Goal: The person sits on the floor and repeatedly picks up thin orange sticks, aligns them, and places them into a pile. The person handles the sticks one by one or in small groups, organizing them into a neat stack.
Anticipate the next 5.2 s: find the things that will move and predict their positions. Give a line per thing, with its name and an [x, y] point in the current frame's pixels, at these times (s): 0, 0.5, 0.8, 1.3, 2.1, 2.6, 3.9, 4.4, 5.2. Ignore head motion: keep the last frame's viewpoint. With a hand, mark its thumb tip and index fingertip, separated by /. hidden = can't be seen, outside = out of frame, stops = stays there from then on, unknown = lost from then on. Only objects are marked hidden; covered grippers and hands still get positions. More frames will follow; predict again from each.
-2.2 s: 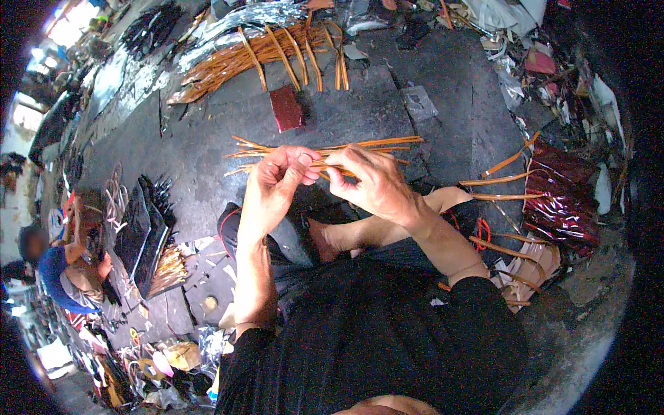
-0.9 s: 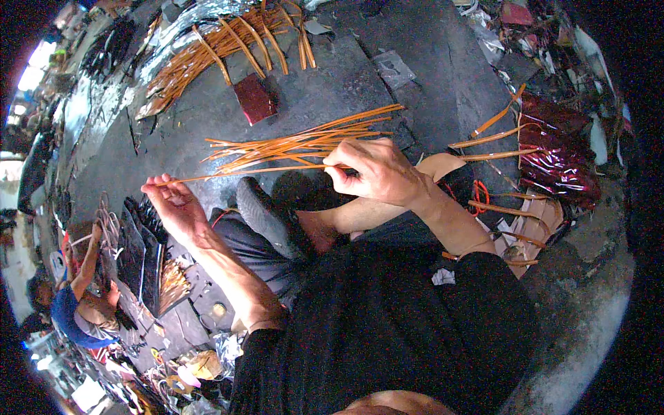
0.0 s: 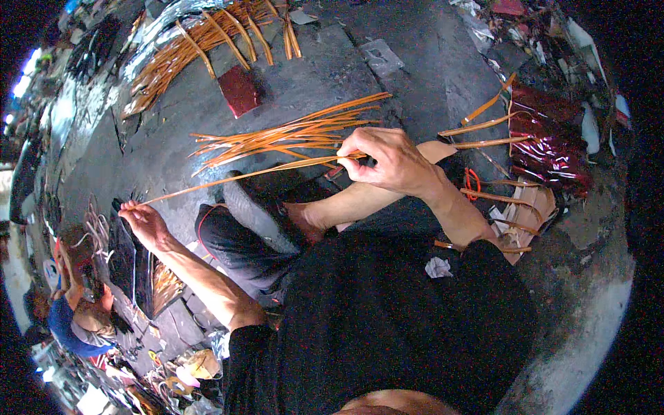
thin orange strip: [254, 173] [274, 177] [301, 165] [305, 169] [307, 167] [305, 161] hidden hidden hidden
thin orange strip: [294, 37] [294, 37] [294, 37] [294, 37] [294, 37] [294, 37] [285, 29] [332, 38] [519, 88]
thin orange strip: [286, 39] [286, 39] [286, 39] [286, 39] [286, 39] [286, 39] [283, 37] [318, 51] [524, 110]
left hand: [120, 216]/[123, 206] [157, 203]/[144, 202] [300, 175]/[296, 161] [311, 174]/[309, 164] [307, 172]/[305, 166] [298, 167]/[294, 164] [218, 193]/[213, 186] [298, 99]/[290, 84] [429, 69]/[418, 71]
right hand: [348, 162]/[351, 153] [333, 164]/[335, 159] [335, 162]/[337, 150] [324, 169]/[326, 162] [326, 166]/[331, 163] [320, 161]/[321, 158] [294, 48]/[302, 43] [339, 59]/[340, 62] [482, 58]/[474, 51]

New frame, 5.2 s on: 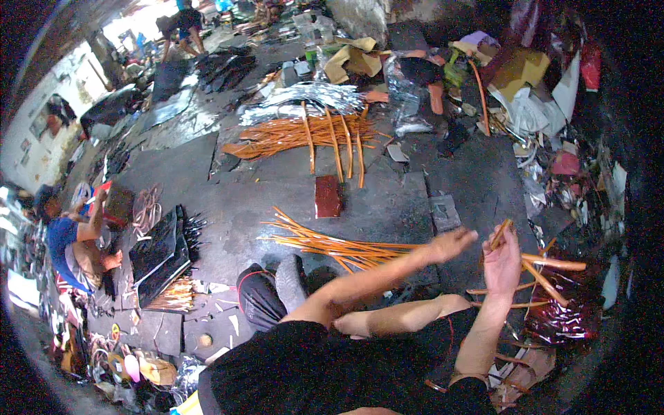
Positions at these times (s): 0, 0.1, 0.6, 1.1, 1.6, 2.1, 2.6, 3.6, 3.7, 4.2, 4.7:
thin orange strip: [529, 258] [527, 249] [477, 221] [382, 190] [432, 236] [381, 245] [355, 251] [321, 237] [324, 240] [324, 247] [328, 253]
thin orange strip: [537, 276] [534, 267] [452, 217] [407, 209] stops
left hand: [475, 234]/[468, 233] [474, 240]/[474, 243] [451, 229]/[448, 224] [391, 183]/[379, 167] [409, 228]/[409, 225] [359, 233]/[364, 224] [325, 232]/[335, 229] [225, 198]/[233, 190] [219, 195]/[227, 188] [206, 193]/[213, 188] [220, 214]/[224, 211]
right hand: [514, 232]/[510, 225] [506, 228]/[502, 220] [501, 202]/[493, 194] [556, 221]/[554, 215] [423, 250]/[416, 244] [370, 251]/[379, 236] [340, 245]/[349, 238] [381, 270]/[388, 265] [386, 273]/[393, 268] [400, 280]/[404, 276] [400, 274]/[405, 263]

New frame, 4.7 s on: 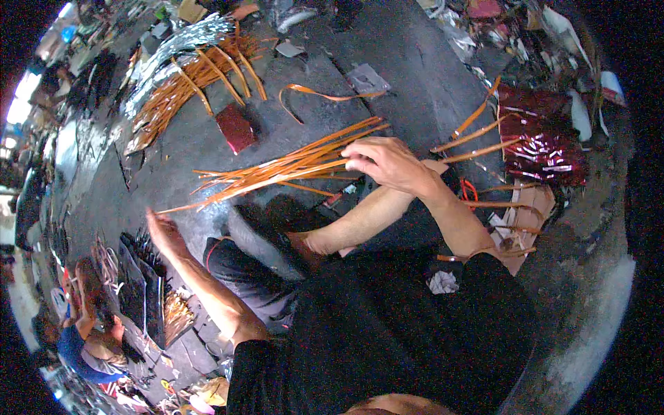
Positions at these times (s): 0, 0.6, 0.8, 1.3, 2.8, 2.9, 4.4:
thin orange strip: [324, 95] [313, 92] [345, 69] [318, 142] [240, 184] [237, 186] [241, 197]
left hand: [150, 216]/[153, 209] [228, 192]/[226, 181] [237, 184]/[239, 174] [301, 151]/[301, 144] [167, 215]/[172, 205] [162, 218]/[167, 208] [123, 241]/[123, 233]
right hand: [352, 166]/[351, 151] [322, 100]/[325, 96] [375, 58]/[378, 55] [319, 149]/[316, 136] [280, 179]/[280, 170] [282, 179]/[283, 170] [342, 174]/[343, 164]

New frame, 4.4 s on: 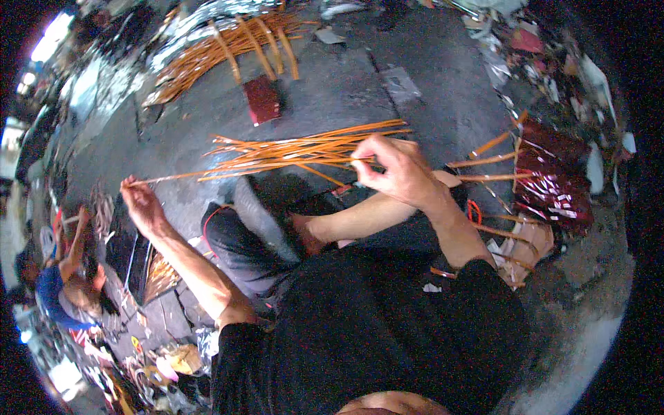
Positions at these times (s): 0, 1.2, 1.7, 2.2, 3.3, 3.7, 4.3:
thin orange strip: [289, 54] [313, 40] [337, 75] [322, 130] [258, 149] [265, 158] [281, 149]
left hand: [125, 190]/[127, 182] [198, 193]/[197, 186] [300, 115]/[298, 96] [297, 128]/[299, 113] [146, 161]/[147, 151] [127, 174]/[128, 163] [150, 163]/[149, 155]
right hand: [361, 164]/[365, 155] [308, 61]/[308, 59] [359, 76]/[352, 63] [322, 137]/[327, 122] [348, 158]/[352, 150] [368, 166]/[374, 157] [396, 149]/[397, 141]

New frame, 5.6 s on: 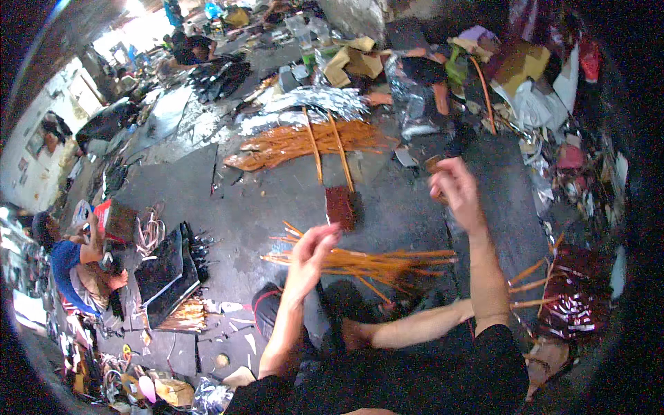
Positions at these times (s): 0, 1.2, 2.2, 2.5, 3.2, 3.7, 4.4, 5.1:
thin orange strip: [436, 176] [381, 276] [334, 279] [339, 276] [357, 288] [350, 289] [339, 291] [363, 268]
left hand: [325, 239]/[328, 229] [338, 256]/[341, 253] [209, 234]/[211, 227] [199, 234]/[203, 227] [340, 292]/[347, 295] [369, 300]/[371, 296] [368, 310]/[371, 297] [275, 259]/[283, 258]
right hand: [436, 176]/[431, 173] [386, 283]/[396, 277] [415, 300]/[420, 294] [426, 296]/[431, 290] [374, 298]/[379, 296] [377, 302]/[382, 299] [374, 297]/[377, 299] [443, 265]/[440, 263]

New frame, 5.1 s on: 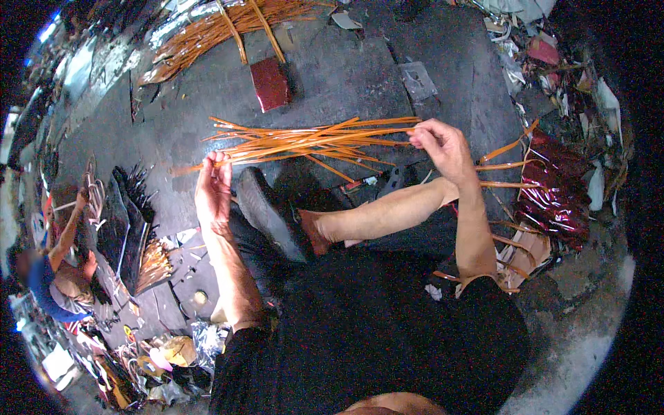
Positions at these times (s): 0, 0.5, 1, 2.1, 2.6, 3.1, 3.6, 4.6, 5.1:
thin orange strip: [268, 31] [268, 31] outside [377, 172] [318, 169] [264, 178] [258, 188] [325, 209] [320, 187]
left hand: [206, 162]/[215, 157] [205, 176]/[202, 170] [206, 174]/[205, 169] [307, 147]/[312, 132] [224, 152]/[230, 133] [130, 177]/[134, 159] [104, 193]/[108, 182] [321, 204]/[318, 194] [322, 181]/[321, 174]
right hand: [416, 132]/[411, 130] [296, 66]/[290, 56] [340, 3]/outside [337, 164]/[342, 150] [320, 171]/[325, 161] [343, 187]/[347, 183] [363, 192]/[367, 187] [334, 206]/[336, 192] [350, 172]/[355, 169]

